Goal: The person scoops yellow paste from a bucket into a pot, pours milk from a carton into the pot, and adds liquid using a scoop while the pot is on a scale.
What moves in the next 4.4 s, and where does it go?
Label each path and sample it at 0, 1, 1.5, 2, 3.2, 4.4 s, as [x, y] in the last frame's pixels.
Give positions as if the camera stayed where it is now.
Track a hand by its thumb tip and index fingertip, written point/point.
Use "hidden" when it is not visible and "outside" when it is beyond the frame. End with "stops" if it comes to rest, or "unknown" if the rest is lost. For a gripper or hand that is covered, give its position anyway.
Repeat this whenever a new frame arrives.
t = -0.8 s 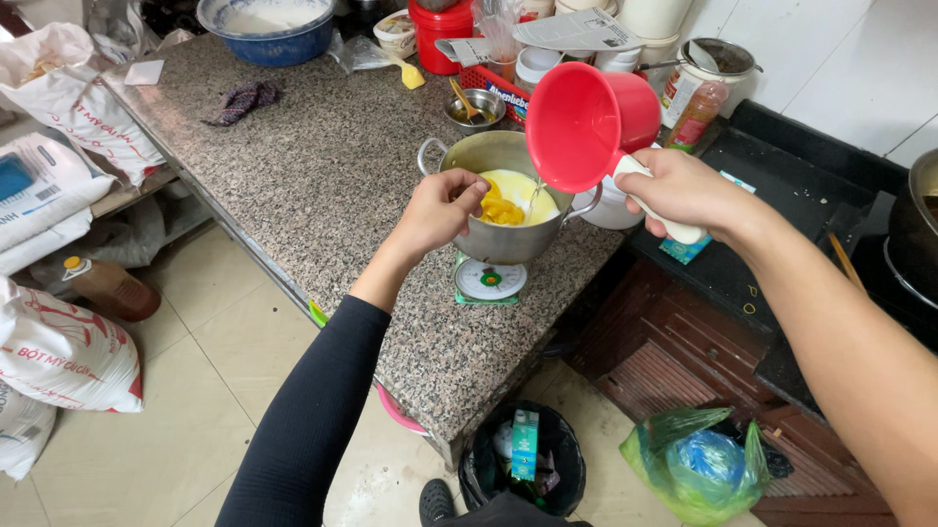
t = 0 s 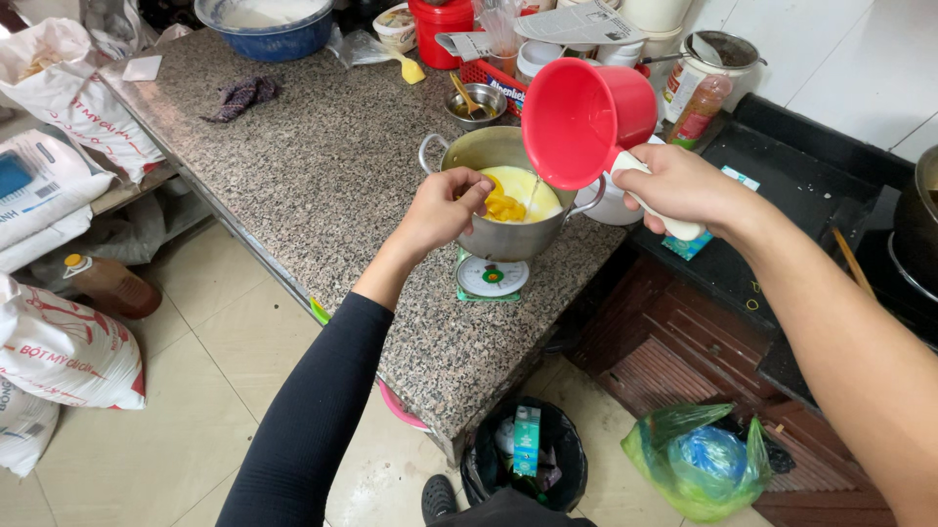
red plastic scoop with white handle: [595, 130] [597, 128] [603, 123] [779, 104] [814, 249] hidden
left hand: [490, 185]/[491, 192] [493, 187]/[495, 194] [504, 183]/[506, 194] [597, 180]/[608, 187] [736, 253]/[733, 258] unknown
right hand: [617, 177]/[617, 190] [619, 176]/[614, 186] [624, 173]/[617, 184] [798, 166]/[758, 178] [779, 288]/[757, 292] unknown

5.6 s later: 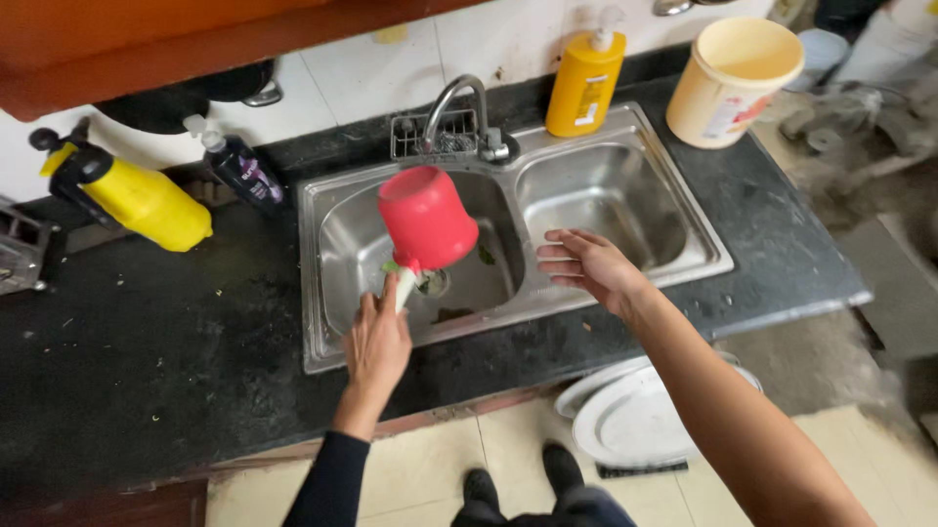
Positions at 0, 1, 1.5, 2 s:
red plastic scoop with white handle: [425, 225] [587, 280] [720, 523] hidden
left hand: [399, 316]/[391, 274] [601, 356]/[564, 324] outside unknown
right hand: [566, 239]/[546, 244] [638, 230]/[623, 231] outside unknown

